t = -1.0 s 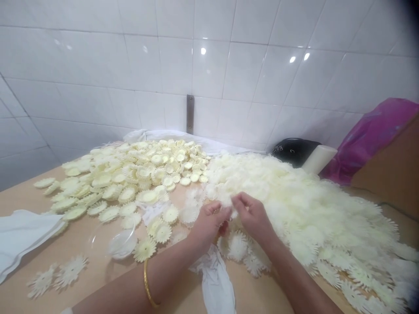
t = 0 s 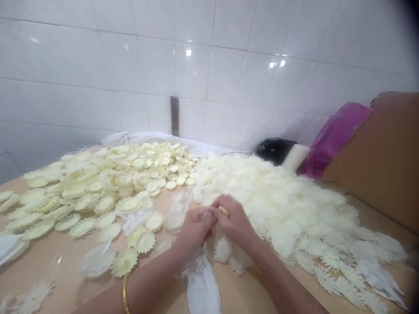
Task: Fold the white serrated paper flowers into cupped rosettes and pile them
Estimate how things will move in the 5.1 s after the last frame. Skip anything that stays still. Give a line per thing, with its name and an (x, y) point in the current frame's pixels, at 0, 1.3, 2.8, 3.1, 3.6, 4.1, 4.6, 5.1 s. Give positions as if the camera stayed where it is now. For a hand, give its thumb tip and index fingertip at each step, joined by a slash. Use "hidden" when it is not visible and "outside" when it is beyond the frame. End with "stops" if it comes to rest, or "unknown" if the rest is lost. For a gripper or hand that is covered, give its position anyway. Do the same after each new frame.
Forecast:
stack of cream serrated paper flowers: (208, 212) (199, 209) (209, 214) (211, 222) (210, 219) (213, 219) (211, 221) (207, 213)
left hand: (219, 215)/(213, 227) (204, 208)/(203, 206) (218, 210)/(209, 226) (213, 205)/(208, 225) (215, 208)/(213, 219) (217, 211)/(208, 230) (210, 205)/(209, 231) (216, 209)/(213, 217)
right hand: (213, 207)/(212, 213) (231, 191)/(236, 180) (217, 202)/(212, 203) (215, 210)/(216, 221) (245, 195)/(246, 191) (228, 204)/(224, 209) (225, 204)/(229, 218) (221, 212)/(221, 218)

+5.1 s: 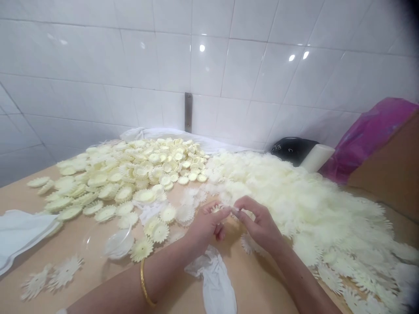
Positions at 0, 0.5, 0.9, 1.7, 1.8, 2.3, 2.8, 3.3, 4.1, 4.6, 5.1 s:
stack of cream serrated paper flowers: (221, 209) (221, 209) (223, 214) (225, 214) (225, 213) (228, 215) (227, 218) (225, 214) (230, 218) stops
left hand: (230, 206)/(226, 214) (232, 210)/(229, 218) (227, 203)/(227, 212) (237, 216)/(222, 227) (236, 213)/(220, 229) (228, 205)/(219, 229) (231, 208)/(231, 221) (235, 215)/(229, 226) (231, 207)/(218, 226) (231, 207)/(229, 218) (237, 213)/(235, 219)
right hand: (236, 209)/(235, 216) (233, 209)/(235, 217) (246, 197)/(253, 213) (235, 206)/(232, 216) (236, 206)/(231, 213) (243, 201)/(246, 211) (251, 198)/(254, 202) (246, 200)/(245, 208) (240, 203)/(245, 217) (249, 197)/(247, 205) (235, 209)/(235, 216)

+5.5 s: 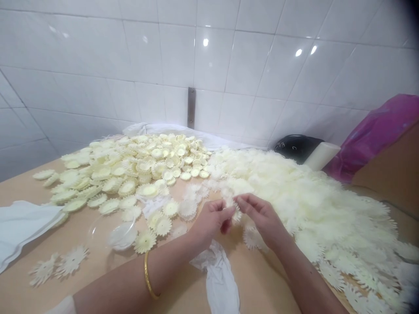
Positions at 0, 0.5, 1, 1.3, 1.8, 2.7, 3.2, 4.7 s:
stack of cream serrated paper flowers: (233, 211) (229, 206) (234, 216) (232, 213) (257, 197) (232, 208) (229, 209) (234, 209)
left hand: (237, 206)/(228, 218) (236, 206)/(226, 217) (234, 200)/(226, 225) (229, 194)/(227, 221) (228, 198)/(224, 213) (236, 209)/(230, 203) (234, 213)/(229, 207) (236, 202)/(228, 213)
right hand: (240, 201)/(236, 206) (232, 217)/(231, 208) (238, 212)/(240, 211) (239, 210)/(242, 211) (259, 192)/(264, 195) (234, 209)/(235, 213) (237, 203)/(236, 209) (243, 198)/(246, 208)

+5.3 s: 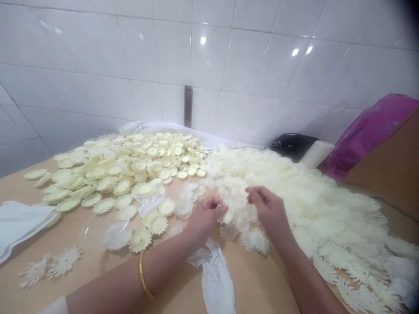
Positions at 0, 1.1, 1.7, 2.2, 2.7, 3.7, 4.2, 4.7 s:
left hand: (230, 206)/(224, 209) (232, 204)/(229, 211) (235, 209)/(235, 211) (223, 209)/(221, 203) (224, 208)/(223, 205) (234, 206)/(231, 209) (237, 211)/(237, 209) (231, 205)/(229, 218)
right hand: (249, 190)/(247, 196) (230, 201)/(236, 214) (230, 203)/(250, 214) (234, 206)/(240, 214) (255, 192)/(257, 201) (233, 204)/(246, 215) (232, 202)/(253, 213) (245, 191)/(257, 208)

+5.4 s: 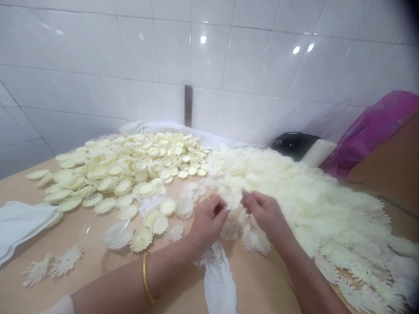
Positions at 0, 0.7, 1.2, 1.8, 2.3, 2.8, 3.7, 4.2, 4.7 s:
small stack of cream paper flowers: hidden hidden hidden hidden hidden hidden hidden (171, 181) (243, 199)
left hand: (228, 210)/(227, 213) (232, 205)/(233, 211) (227, 203)/(227, 210) (232, 203)/(227, 213) (243, 259)/(237, 257) (177, 208)/(172, 219) (167, 217)/(167, 209) (173, 189)/(165, 187) (245, 189)/(233, 198)
right hand: (241, 193)/(249, 211) (234, 201)/(246, 213) (252, 188)/(271, 208) (259, 185)/(277, 204) (259, 189)/(265, 203) (251, 194)/(260, 209) (249, 196)/(257, 209) (248, 196)/(255, 209) (248, 191)/(250, 206)

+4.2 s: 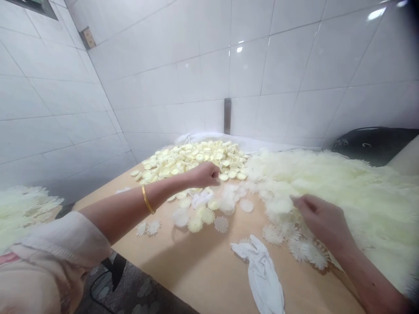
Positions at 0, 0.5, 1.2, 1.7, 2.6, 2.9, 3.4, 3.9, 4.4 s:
small stack of cream paper flowers: (217, 179) (286, 199) (298, 199) (285, 195) (296, 198) (282, 194) (286, 190) (287, 191) (283, 196)
left hand: (218, 186)/(212, 183) (288, 190)/(275, 198) (287, 204)/(305, 197) (285, 196)/(293, 196) (280, 182)/(281, 192) (284, 193)/(283, 195) (290, 198)/(288, 195) (284, 199)/(294, 183) (279, 197)/(284, 203)
right hand: (293, 199)/(303, 214) (291, 192)/(294, 208) (299, 192)/(307, 209) (288, 198)/(282, 192) (302, 200)/(290, 201) (291, 196)/(283, 193) (289, 193)/(286, 188) (297, 195)/(287, 193) (288, 193)/(282, 199)

